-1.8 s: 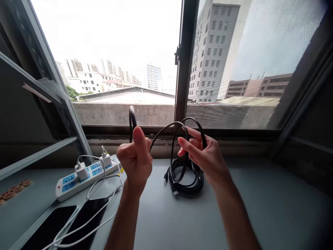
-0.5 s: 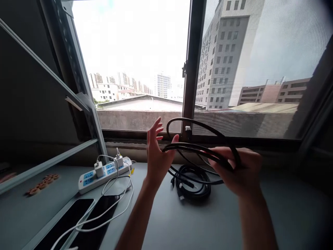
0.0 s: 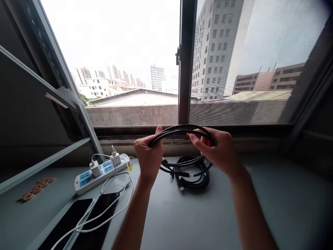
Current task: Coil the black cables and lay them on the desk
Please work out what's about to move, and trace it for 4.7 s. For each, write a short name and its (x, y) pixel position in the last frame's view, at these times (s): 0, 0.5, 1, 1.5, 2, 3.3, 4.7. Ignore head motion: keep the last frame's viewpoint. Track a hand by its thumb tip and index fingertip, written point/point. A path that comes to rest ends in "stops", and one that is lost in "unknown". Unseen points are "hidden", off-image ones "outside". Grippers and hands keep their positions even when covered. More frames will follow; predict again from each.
black HDMI cable: (182, 146) (196, 142) (194, 135) (184, 132) (194, 143) (183, 146) (193, 162)
left hand: (165, 128)/(159, 155) (178, 139)/(180, 151) (189, 141)/(193, 149) (165, 125)/(166, 134) (173, 134)/(167, 143) (168, 131)/(166, 134) (182, 162)/(181, 152)
right hand: (192, 138)/(194, 143) (206, 134)/(211, 150) (204, 139)/(224, 161) (189, 130)/(204, 110) (208, 130)/(211, 109) (190, 141)/(202, 151) (201, 150)/(194, 143)

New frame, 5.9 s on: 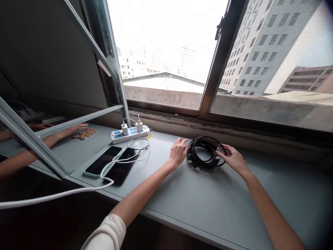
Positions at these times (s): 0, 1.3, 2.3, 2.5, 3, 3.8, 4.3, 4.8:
left hand: (188, 145)/(188, 141) (190, 177)/(197, 176) (119, 193)/(123, 198) (121, 191)/(121, 203) (191, 184)/(197, 177) (203, 161)/(198, 148) (204, 162)/(198, 149) (185, 147)/(184, 142)
right hand: (217, 151)/(219, 146) (233, 149)/(231, 145) (229, 152)/(225, 150) (226, 154)/(220, 152) (206, 157)/(213, 147) (213, 155)/(213, 151) (215, 157)/(217, 154) (228, 157)/(224, 156)

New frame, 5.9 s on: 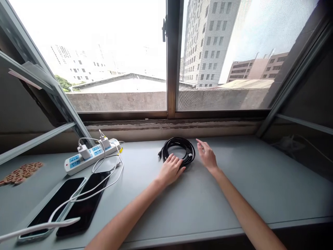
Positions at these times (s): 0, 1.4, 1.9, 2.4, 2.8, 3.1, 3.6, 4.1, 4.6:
black HDMI cable: (179, 150) (138, 147) (135, 144) (118, 146) (149, 144) (177, 162) (180, 165) (178, 162) (182, 163)
black HDMI cable: (177, 153) (137, 152) stops
left hand: (185, 167)/(184, 162) (150, 156)/(143, 153) (146, 148)/(145, 149) (134, 144)/(134, 143) (165, 149)/(165, 149) (191, 172)/(189, 170) (186, 170)/(181, 167) (184, 180)/(185, 170) (95, 246)/outside
right hand: (198, 146)/(195, 141) (194, 156)/(191, 155) (194, 157)/(191, 156) (193, 158)/(190, 157) (189, 147)/(179, 151) (192, 146)/(180, 152) (188, 149)/(184, 150) (188, 152)/(188, 149) (189, 155)/(189, 153)

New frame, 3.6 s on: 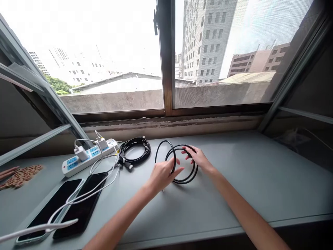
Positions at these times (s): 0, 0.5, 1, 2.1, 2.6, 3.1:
left hand: (182, 169)/(179, 166) (182, 178)/(182, 169) outside unknown
right hand: (185, 147)/(182, 148) (185, 150)/(185, 147) (187, 153)/(187, 151) (188, 155)/(188, 154) unknown

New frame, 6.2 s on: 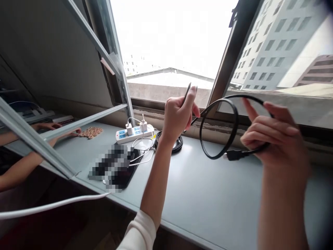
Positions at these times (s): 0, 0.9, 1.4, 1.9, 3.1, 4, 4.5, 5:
black HDMI cable: (221, 125) (212, 105) (220, 105) (232, 110) (243, 140) (241, 123) (248, 121) (228, 132)
left hand: (199, 85)/(198, 120) (152, 83)/(163, 109) (181, 80)/(177, 120) (278, 136)/(231, 152) (235, 122)/(248, 104) (227, 106)/(209, 122) (231, 103)/(213, 121) (232, 118)/(218, 126)
right hand: (267, 106)/(244, 99) outside/(324, 88) (247, 106)/(237, 104) (258, 101)/(230, 107) (234, 142)/(239, 149) (244, 119)/(240, 118) (253, 115)/(249, 116) (251, 120)/(240, 115)

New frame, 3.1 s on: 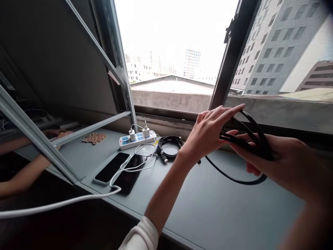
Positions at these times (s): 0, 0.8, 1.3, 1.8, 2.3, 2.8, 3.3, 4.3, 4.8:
black HDMI cable: (242, 146) (240, 130) (245, 128) (228, 138) (224, 123) (227, 125) (229, 122) (218, 136) (219, 128)
left hand: (234, 128)/(245, 112) (225, 114)/(209, 129) (228, 111)/(213, 128) (231, 124)/(218, 132) (222, 113)/(203, 125) (223, 115)/(202, 128) (214, 114)/(211, 121) (216, 114)/(201, 123) (214, 103)/(197, 120)
right hand: (233, 148)/(239, 155) (242, 125)/(240, 124) (251, 122)/(247, 123) (250, 126)/(239, 121) (236, 121)/(238, 113) (236, 119)/(236, 117) (241, 119)/(239, 120) (235, 118)/(230, 142) (235, 117)/(234, 103)

